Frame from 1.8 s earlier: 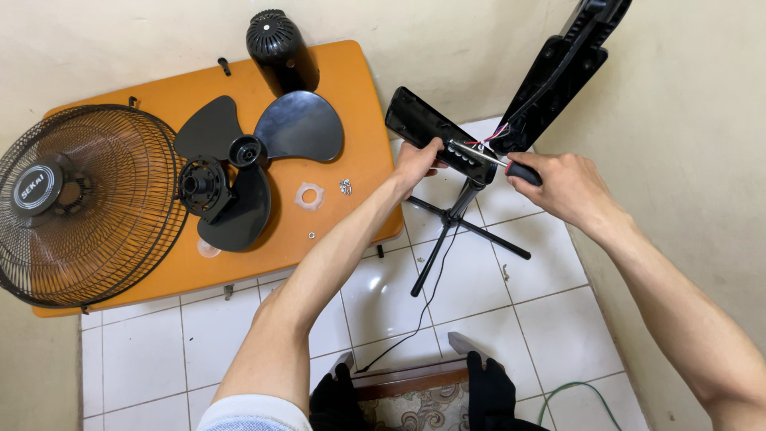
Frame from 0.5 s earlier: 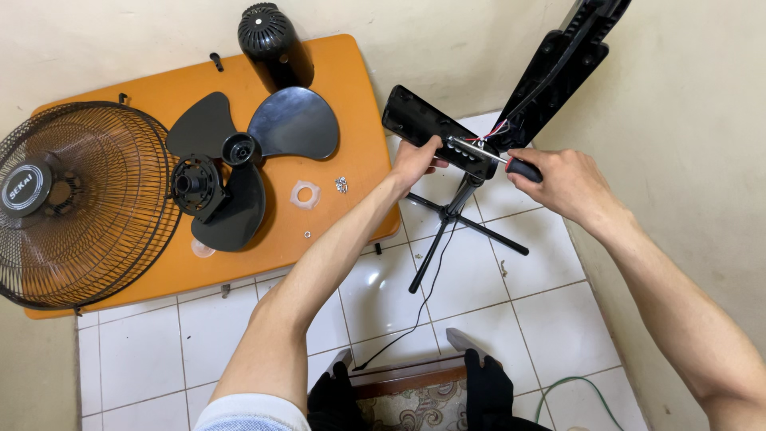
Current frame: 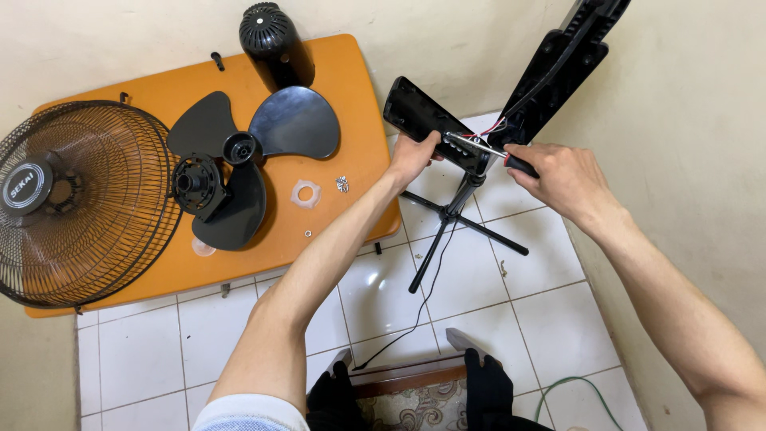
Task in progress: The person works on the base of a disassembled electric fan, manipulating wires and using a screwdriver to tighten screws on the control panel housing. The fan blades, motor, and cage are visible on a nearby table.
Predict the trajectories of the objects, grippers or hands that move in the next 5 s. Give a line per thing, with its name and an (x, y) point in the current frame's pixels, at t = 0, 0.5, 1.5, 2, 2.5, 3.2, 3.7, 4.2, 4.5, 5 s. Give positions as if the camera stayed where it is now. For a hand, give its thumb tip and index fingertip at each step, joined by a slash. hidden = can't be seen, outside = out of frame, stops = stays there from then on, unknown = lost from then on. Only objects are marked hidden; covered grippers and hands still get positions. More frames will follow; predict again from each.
red and black screwdriver: (500, 154) (502, 161) (507, 165) (511, 165) (507, 166) (508, 163) (508, 167) stops
black control panel housing: (436, 126) (439, 132) (446, 138) (440, 133) (440, 133) (439, 126) (438, 132) (437, 133) (443, 136) (443, 137)
left hand: (438, 134)/(437, 138) (440, 141)/(438, 147) (446, 148)/(447, 153) (442, 142)/(441, 146) (442, 144)/(441, 146) (444, 138)/(440, 139) (443, 150)/(435, 145) (442, 151)/(432, 138) (446, 154)/(438, 125) (448, 153)/(440, 141)
right hand: (511, 169)/(510, 151) (512, 173)/(511, 159) (512, 180)/(511, 159) (515, 180)/(518, 158) (514, 182)/(515, 161) (526, 183)/(517, 155) (526, 185)/(524, 170) (520, 183)/(524, 158) (520, 185)/(520, 180) (519, 188)/(530, 176)

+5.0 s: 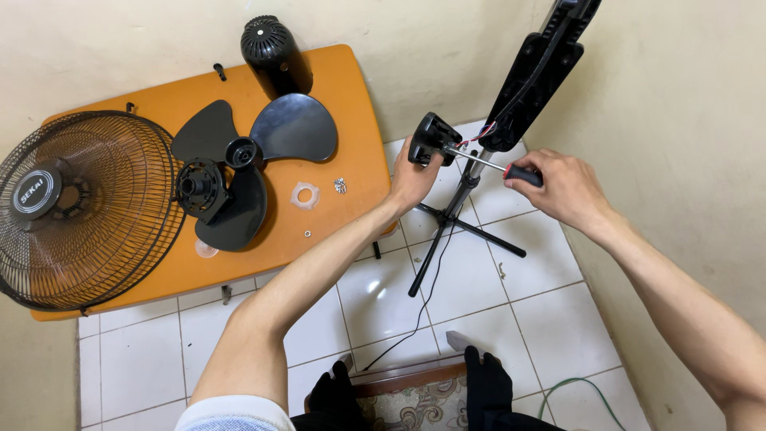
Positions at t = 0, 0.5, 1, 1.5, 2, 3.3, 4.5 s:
right hand: (509, 183)/(519, 171) (505, 187)/(515, 167) (510, 174)/(510, 171) (509, 179)/(515, 167) (503, 178)/(507, 171) (504, 181)/(497, 185) (497, 188)/(501, 185)

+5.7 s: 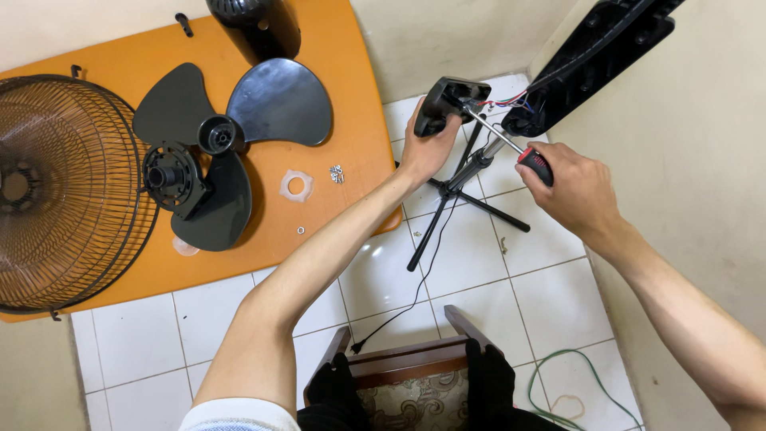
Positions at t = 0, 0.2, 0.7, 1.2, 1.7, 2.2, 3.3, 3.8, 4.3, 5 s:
red and black screwdriver: (518, 150) (521, 164) (525, 173) (524, 181) (526, 180) (521, 179) (523, 185) (522, 182) stops
black control panel housing: (450, 103) (452, 111) (451, 117) (451, 118) (453, 119) (452, 127) (457, 138) (455, 136) (463, 139) (456, 129)
left hand: (456, 115)/(451, 110) (451, 124)/(454, 97) (454, 131)/(450, 109) (453, 135)/(444, 125) (454, 137)/(444, 129) (454, 143)/(450, 120) (456, 149)/(456, 125) (455, 148)/(452, 131) (454, 152)/(459, 125) (456, 142)/(447, 137)
right hand: (518, 165)/(530, 145) (521, 170)/(521, 186) (531, 166)/(525, 180) (533, 178)/(522, 188) (530, 181)/(524, 183) (523, 194)/(530, 183) (519, 200)/(539, 181) (516, 206)/(538, 174) (526, 193)/(526, 180) (526, 194)/(532, 169)

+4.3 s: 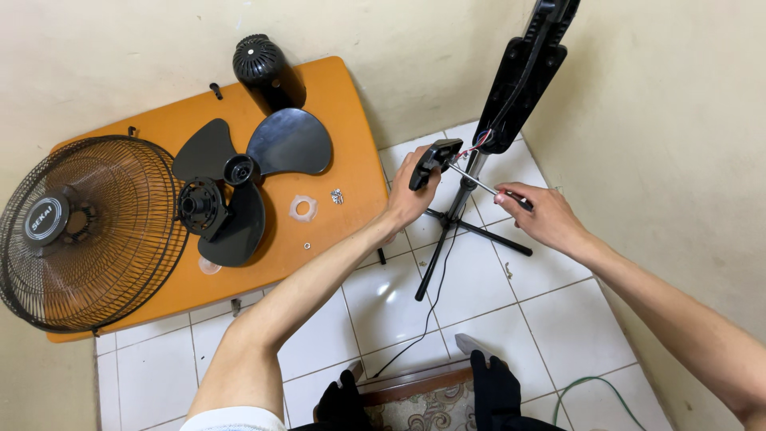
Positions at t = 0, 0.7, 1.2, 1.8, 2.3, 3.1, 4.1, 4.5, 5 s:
red and black screwdriver: (494, 193) (493, 190) (496, 203) (492, 197) (514, 186) (504, 181) (426, 158) (373, 182) (363, 190)
black control panel housing: (436, 160) (431, 155) (432, 156) (430, 165) (424, 140) (441, 160) (460, 159) stops
left hand: (432, 173)/(434, 152) (434, 167)/(427, 164) (431, 171)/(429, 154) (430, 178)/(430, 165) (424, 144)/(423, 146) (438, 172)/(434, 165) (347, 174)/(345, 158) (338, 208)/(334, 197) (341, 205)/(340, 198)
right hand: (498, 203)/(499, 193) (497, 203)/(500, 182) (498, 201)/(500, 207) (489, 207)/(497, 209) (505, 194)/(514, 201) (484, 193)/(487, 182) (406, 161)/(405, 163) (358, 193)/(370, 198) (353, 201)/(357, 203)

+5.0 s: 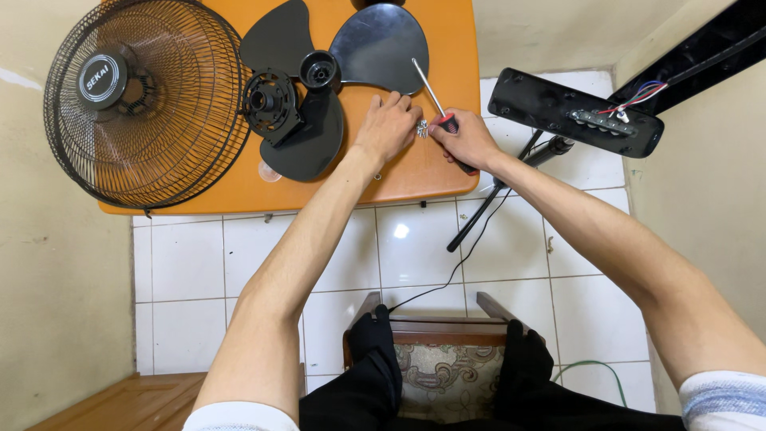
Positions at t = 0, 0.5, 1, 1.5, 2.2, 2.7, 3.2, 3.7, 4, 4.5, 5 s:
red and black screwdriver: (445, 117) (448, 114) (451, 115) (450, 115) (451, 113) (455, 113) (463, 109) (458, 111) (459, 113) (538, 97) (657, 105)
small silver screw: hidden hidden hidden hidden hidden hidden hidden hidden hidden (465, 80) (591, 99)
left hand: (412, 129)/(412, 120) (409, 125)/(411, 119) (402, 124)/(403, 123) (422, 137)/(424, 123) (422, 136)/(417, 127) (425, 95)/(428, 93) (411, 152)/(406, 132) (405, 160)/(402, 146) (403, 149)/(400, 144) (456, 78)/(465, 84) (581, 96)/(596, 108)
right hand: (430, 128)/(433, 132) (433, 125)/(434, 128) (436, 124)/(438, 129) (435, 125)/(438, 128) (435, 125)/(438, 128) (438, 122)/(439, 126) (446, 118)/(446, 121) (443, 122)/(444, 125) (443, 123)/(444, 126) (506, 109)/(504, 105) (608, 120)/(613, 98)

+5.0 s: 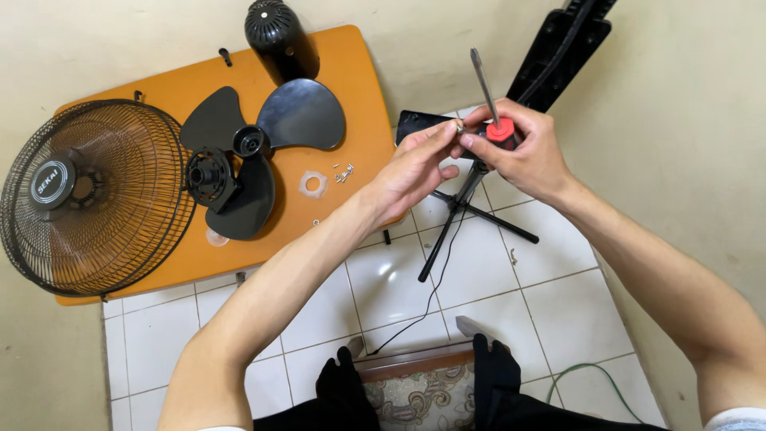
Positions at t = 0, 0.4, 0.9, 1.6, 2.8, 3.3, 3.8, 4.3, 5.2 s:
red and black screwdriver: (498, 123) (551, 136) (563, 157) (540, 175) (552, 184) (560, 190) (561, 191) (565, 187) (594, 196)
black control panel housing: (433, 126) (433, 126) (433, 126) (433, 126) (433, 126) (433, 126) (433, 126) (433, 126) (475, 146)
small silver screw: (460, 127) (500, 145) (540, 163) (459, 152) (467, 151) (485, 152) (487, 157) (505, 137) (549, 154)
left hand: (450, 126)/(467, 133) (517, 133)/(539, 135) (530, 163)/(550, 163) (452, 156)/(459, 153) (463, 153)/(469, 149) (478, 154)/(483, 149) (480, 159)/(482, 153) (485, 156)/(484, 154) (496, 148)/(489, 147)
right hand: (467, 141)/(468, 124) (528, 147)/(526, 138) (541, 168)/(544, 163) (553, 196)/(539, 166) (565, 203)/(548, 172) (577, 210)/(556, 182) (576, 209)/(558, 183) (575, 209)/(566, 180) (603, 216)/(593, 189)

